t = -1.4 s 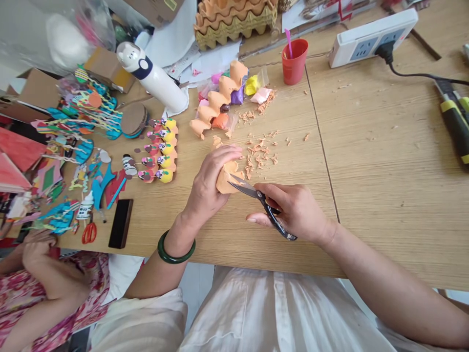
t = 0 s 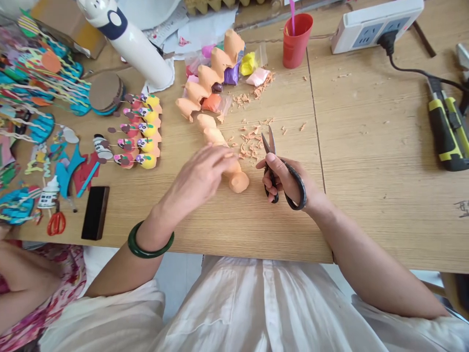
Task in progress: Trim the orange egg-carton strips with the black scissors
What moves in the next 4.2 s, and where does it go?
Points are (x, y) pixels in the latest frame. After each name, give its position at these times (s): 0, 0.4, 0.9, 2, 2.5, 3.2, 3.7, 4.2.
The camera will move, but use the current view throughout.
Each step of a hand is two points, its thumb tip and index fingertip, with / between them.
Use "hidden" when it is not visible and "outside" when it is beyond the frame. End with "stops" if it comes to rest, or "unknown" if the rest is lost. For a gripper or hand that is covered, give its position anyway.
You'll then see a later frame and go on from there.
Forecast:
orange egg-carton strip: (221, 152) (223, 153) (223, 152) (226, 145) (248, 96) (319, 108) (219, 109) (181, 129)
black scissors: (276, 168) (274, 170) (273, 167) (291, 149) (332, 130) (372, 118) (301, 141) (246, 176)
left hand: (218, 169)/(239, 158) (224, 163)/(203, 146) (234, 162)/(212, 147) (223, 167)/(234, 160) (248, 120)/(252, 121) (308, 124)/(308, 125) (220, 128)/(227, 127) (191, 134)/(205, 132)
right hand: (261, 150)/(259, 169) (261, 148)/(259, 168) (259, 153)/(260, 168) (280, 131)/(273, 145) (340, 102)/(325, 113) (406, 85)/(390, 87) (289, 128)/(282, 134) (229, 179)/(234, 170)

